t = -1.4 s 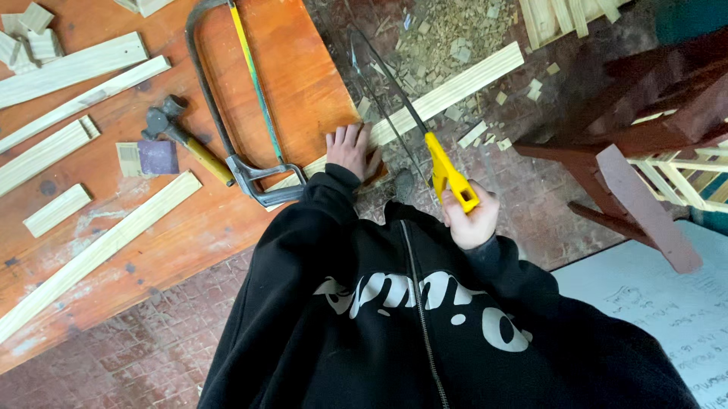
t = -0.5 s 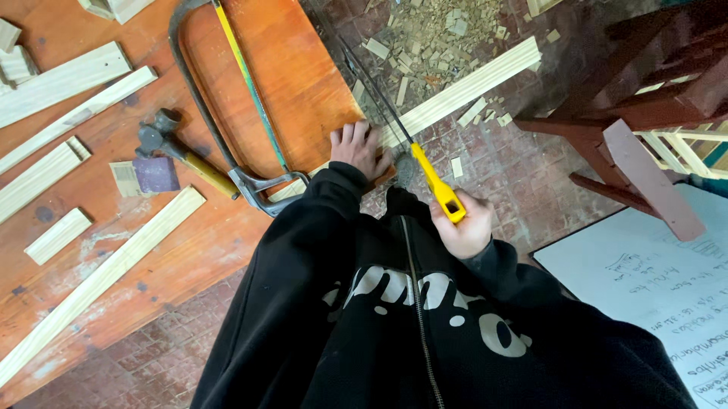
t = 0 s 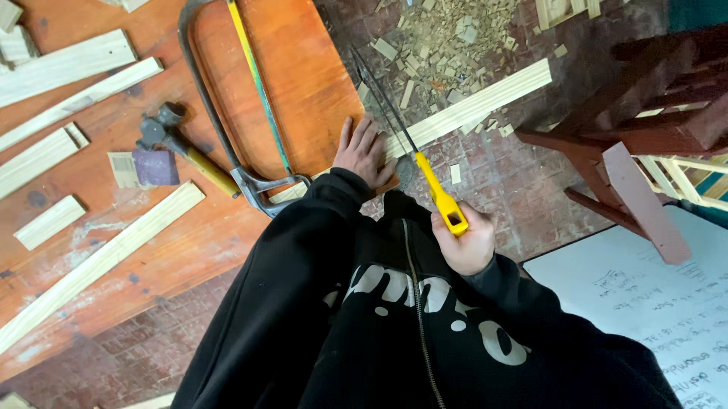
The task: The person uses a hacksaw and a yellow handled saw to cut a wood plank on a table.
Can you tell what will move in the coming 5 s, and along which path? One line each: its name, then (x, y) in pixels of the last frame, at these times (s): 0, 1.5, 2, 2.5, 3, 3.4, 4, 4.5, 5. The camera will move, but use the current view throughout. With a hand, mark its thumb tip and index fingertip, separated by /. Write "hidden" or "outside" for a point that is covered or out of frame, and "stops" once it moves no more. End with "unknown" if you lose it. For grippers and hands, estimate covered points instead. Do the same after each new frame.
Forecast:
yellow-handled saw: (414, 149) (404, 128) (397, 122) (406, 139) (414, 144) (394, 109) (400, 123) (395, 105) (393, 96)
right hand: (438, 212)/(446, 222) (420, 183)/(430, 197) (413, 181)/(422, 193) (424, 203)/(432, 215) (433, 212)/(440, 225) (414, 179)/(424, 187) (411, 188)/(423, 198) (410, 166)/(423, 183) (406, 156)/(412, 168)

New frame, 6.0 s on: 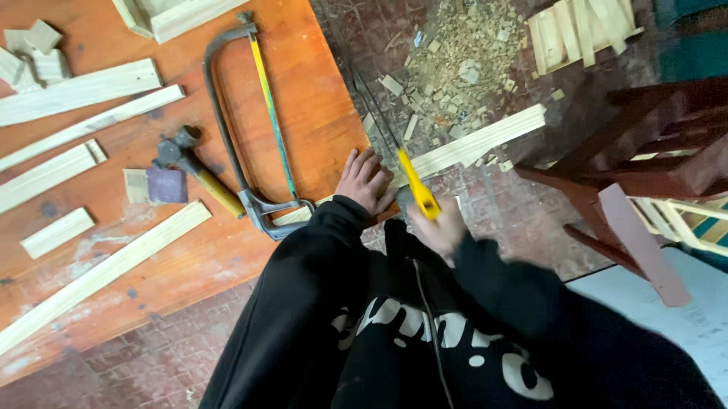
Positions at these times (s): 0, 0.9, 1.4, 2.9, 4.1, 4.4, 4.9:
yellow-handled saw: (399, 148) (412, 171) (397, 147) (394, 142) (390, 138) (419, 189) (415, 178)
right hand: (411, 209)/(420, 220) (425, 242)/(432, 251) (409, 212)/(417, 223) (408, 202)/(415, 214) (401, 194)/(411, 209) (430, 257)/(438, 268) (427, 245)/(432, 255)

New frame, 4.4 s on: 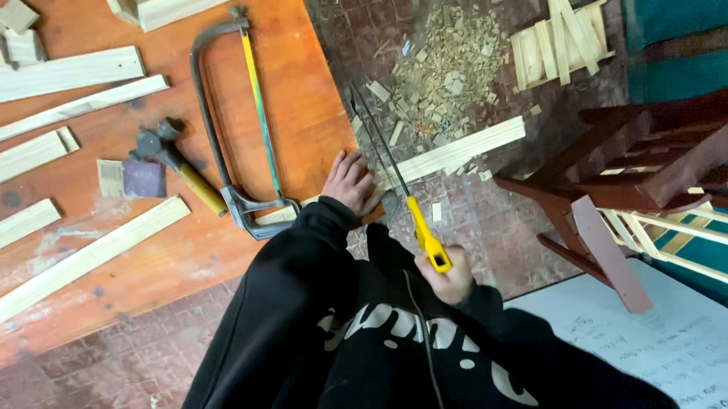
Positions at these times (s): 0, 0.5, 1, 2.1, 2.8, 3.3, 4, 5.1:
yellow-handled saw: (406, 191) (403, 179) (384, 151) (393, 153) (387, 140) (379, 124) (428, 180) (297, 155)
grey metal hacksaw: (235, 128) (235, 128) (235, 128) (235, 128) (235, 128) (235, 128) (235, 128) (252, 129)
long pale wood plank: (397, 174) (395, 172) (397, 172) (395, 177) (393, 180) (391, 176) (386, 192) (363, 191)
left hand: (385, 189)/(373, 174) (384, 186)/(372, 173) (382, 188)/(371, 175) (382, 196)/(375, 178) (382, 197)/(376, 181) (381, 194)/(375, 177) (379, 199)/(367, 188) (249, 203)/(219, 192)
right hand: (416, 258)/(424, 269) (412, 246)/(417, 256) (395, 210)/(403, 222) (395, 213)/(404, 227) (392, 195)/(399, 208) (390, 179)/(396, 182) (438, 258)/(447, 279) (316, 230)/(321, 226)

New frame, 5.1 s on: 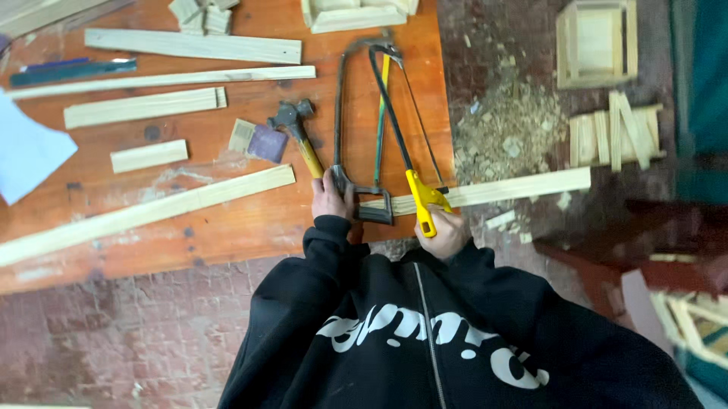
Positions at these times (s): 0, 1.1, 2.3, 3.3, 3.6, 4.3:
yellow-handled saw: (409, 153) (359, 148) stops
grey metal hacksaw: (362, 131) (221, 159) (549, 164) (530, 178) (508, 176) (505, 175)
left hand: (350, 187)/(329, 171) (197, 239)/(202, 242) (451, 209)/(440, 192) (444, 213)/(436, 192) (462, 225)/(463, 210) (461, 211)/(465, 192)
right hand: (418, 217)/(424, 214) (352, 230)/(367, 220) (562, 231)/(574, 251) (544, 244)/(553, 261) (533, 242)/(537, 254) (525, 242)/(525, 248)

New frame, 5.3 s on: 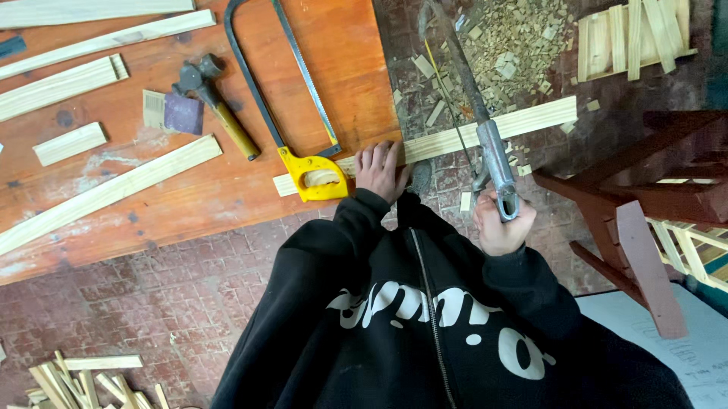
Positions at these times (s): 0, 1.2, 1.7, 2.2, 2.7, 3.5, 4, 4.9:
yellow-handled saw: (288, 108) (288, 99) (286, 95) (286, 95) (286, 95) (283, 89) (291, 97) (287, 95)
grey metal hacksaw: (474, 111) (433, 113) (278, 97) (268, 96) (275, 90) (274, 98) (283, 105) (278, 97)
long pale wood plank: (428, 147) (422, 147) (422, 147) (422, 147) (422, 147) (493, 160) (547, 145) (343, 165)
left hand: (405, 165)/(398, 142) (355, 189)/(338, 171) (330, 197)/(324, 188) (304, 207)/(300, 209) (312, 188)/(319, 177) (326, 201)/(311, 182) (339, 197)/(317, 176) (329, 197)/(321, 180)
right hand: (479, 196)/(478, 213) (451, 208)/(467, 220) (323, 192)/(324, 181) (314, 194)/(311, 185) (352, 187)/(356, 170) (476, 167)/(477, 155) (537, 142)/(543, 138) (359, 193)/(360, 189)

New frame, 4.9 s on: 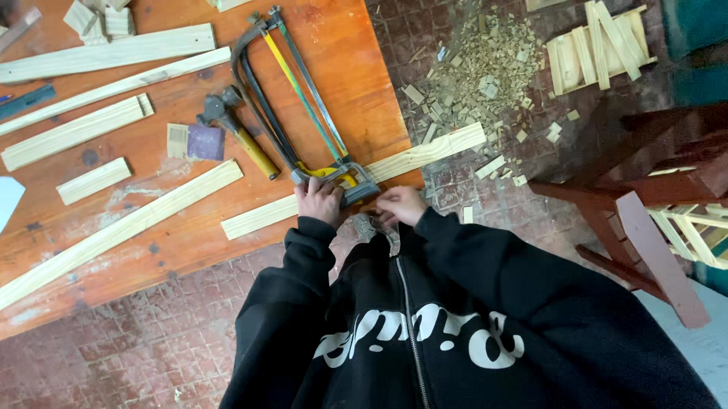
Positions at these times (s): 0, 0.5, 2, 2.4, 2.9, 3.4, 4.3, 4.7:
yellow-handled saw: (307, 116) (307, 116) (307, 116) (307, 116) (300, 123) (341, 120) (538, 142) (500, 120)
grey metal hacksaw: (298, 119) (293, 122) (290, 127) (284, 114) (238, 176) (262, 144) (304, 127) (305, 128)
left hand: (350, 209)/(341, 192) (343, 198)/(341, 195) (310, 169)/(308, 171) (310, 184)/(308, 180) (259, 237)/(267, 236) (277, 200)/(281, 206) (314, 177)/(298, 170) (444, 164)/(437, 134)
right hand: (377, 203)/(377, 201) (368, 204)/(364, 197) (349, 210)/(332, 196) (335, 235)/(343, 208) (331, 214)/(322, 193) (376, 196)/(365, 184) (537, 224)/(544, 228) (518, 183)/(522, 189)

